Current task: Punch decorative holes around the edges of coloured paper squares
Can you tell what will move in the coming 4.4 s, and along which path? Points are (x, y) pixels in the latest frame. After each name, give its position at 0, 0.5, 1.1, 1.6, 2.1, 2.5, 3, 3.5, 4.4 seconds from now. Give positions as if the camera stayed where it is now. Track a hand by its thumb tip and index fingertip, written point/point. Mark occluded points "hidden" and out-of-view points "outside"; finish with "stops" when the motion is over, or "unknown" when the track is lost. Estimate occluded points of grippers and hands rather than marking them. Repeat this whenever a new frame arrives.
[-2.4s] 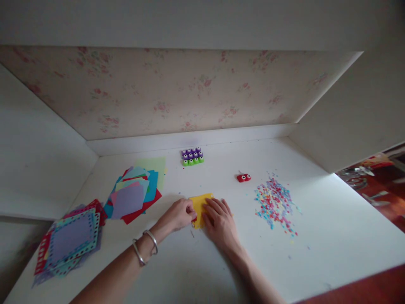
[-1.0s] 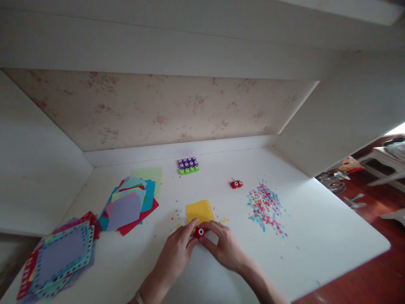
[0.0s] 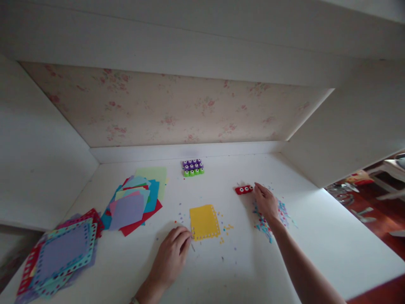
yellow paper square: (204, 222) (204, 222) (204, 222) (200, 223) (211, 222) (206, 229) stops
green craft punch: (202, 171) (202, 171) (196, 200) (188, 230) (187, 230) (189, 231) stops
left hand: (189, 238)/(195, 237) (188, 239)/(196, 237) (183, 233)/(187, 228) (188, 237)/(187, 221) (184, 235)/(186, 225) stops
right hand: (256, 187)/(253, 184) (207, 177)/(204, 169) (199, 201)/(196, 190) (199, 221)/(197, 204) (214, 218)/(215, 209) (208, 223)/(212, 209) stops

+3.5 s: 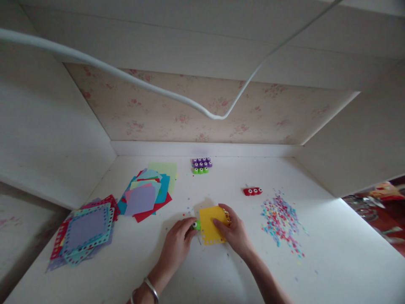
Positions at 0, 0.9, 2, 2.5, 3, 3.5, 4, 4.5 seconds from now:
left hand: (193, 229)/(197, 219) (193, 228)/(197, 220) (196, 231)/(199, 221) (196, 232)/(200, 222) (196, 233)/(200, 223) (196, 234)/(200, 221) (203, 223)/(206, 224) (201, 224)/(200, 228)
right hand: (215, 219)/(218, 207) (216, 218)/(218, 206) (213, 221)/(215, 209) (216, 225)/(214, 210) (213, 231)/(209, 219) stops

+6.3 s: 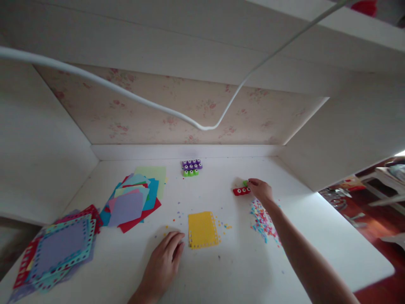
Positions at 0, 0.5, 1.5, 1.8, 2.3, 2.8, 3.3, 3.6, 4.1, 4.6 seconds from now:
yellow paper square: (203, 230) (203, 230) (203, 230) (203, 230) (205, 230) (201, 230) (201, 231) (200, 230) (198, 233) (195, 233)
green craft punch: (196, 173) (196, 173) (182, 227) (183, 228) (182, 228) (182, 229) (183, 230) (183, 229) (185, 232) (186, 232)
left hand: (182, 244)/(186, 236) (182, 243)/(187, 238) (179, 237)/(179, 226) (182, 234)/(183, 222) (179, 232)/(181, 224) (180, 233)/(182, 224) (181, 233)/(183, 224) (181, 233)/(183, 224) (185, 237)/(185, 227) (181, 235)/(185, 227)
right hand: (247, 182)/(247, 181) (231, 179)/(229, 177) (186, 232)/(180, 219) (205, 225)/(206, 210) (210, 222)/(212, 211) (205, 223)/(207, 211) (204, 223)/(206, 211) (203, 223)/(204, 211) (201, 227)/(201, 212) (204, 233)/(199, 223)

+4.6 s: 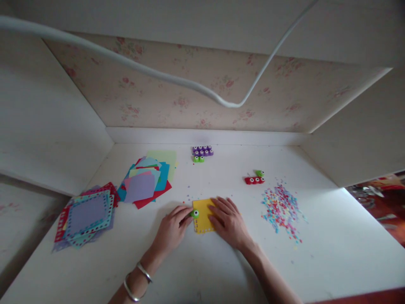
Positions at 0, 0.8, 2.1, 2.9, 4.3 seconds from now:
green craft punch: (195, 214) (195, 213) (196, 214) (189, 216) (260, 173)
left hand: (190, 216)/(194, 209) (191, 217)/(194, 210) (196, 211)/(195, 215) (189, 208)/(189, 213) (190, 217)/(194, 212)
right hand: (212, 217)/(208, 207) (211, 218)/(207, 209) (212, 218)/(207, 210) (212, 219)/(208, 210) (259, 171)/(258, 171)

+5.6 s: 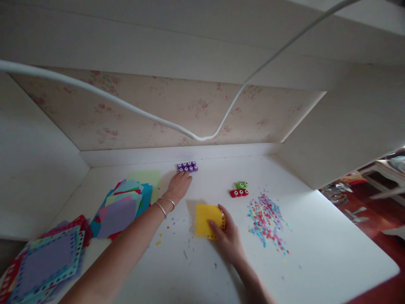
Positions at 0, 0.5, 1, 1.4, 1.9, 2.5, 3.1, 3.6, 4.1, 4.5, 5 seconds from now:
yellow paper square: (208, 221) (212, 218) (197, 224) (196, 228) (196, 230) stops
green craft punch: hidden (190, 195) (178, 222) (180, 225) (182, 226) (184, 227) (185, 226) (184, 226) (184, 226) (184, 225) hidden
left hand: (188, 182)/(191, 182) (187, 198)/(192, 196) (177, 227)/(179, 218) (178, 229)/(182, 220) (179, 230)/(185, 221) (181, 230)/(188, 220) (180, 229)/(187, 221) (180, 230)/(187, 221) (182, 222)/(186, 218) (185, 220)/(188, 225) (184, 223)/(185, 225)
right hand: (212, 222)/(216, 207) (215, 219)/(214, 212) (199, 224)/(198, 216) (199, 227)/(197, 219) (199, 229)/(197, 220) (202, 234)/(199, 218) (201, 235)/(197, 223) stops

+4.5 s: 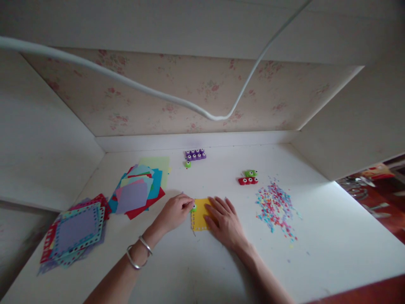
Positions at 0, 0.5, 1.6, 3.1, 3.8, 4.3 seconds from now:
green craft punch: (193, 207) hidden (182, 215) (252, 173) (255, 173) (255, 173)
left hand: (194, 202)/(197, 207) (192, 205)/(193, 207) (182, 218)/(187, 208) (186, 215)/(189, 212) (186, 200)/(190, 199) (181, 173)/(190, 174)
right hand: (209, 217)/(205, 206) (209, 217)/(205, 206) (205, 218)/(201, 204) (249, 168)/(249, 169) (232, 194)/(230, 189) (215, 213)/(212, 204)

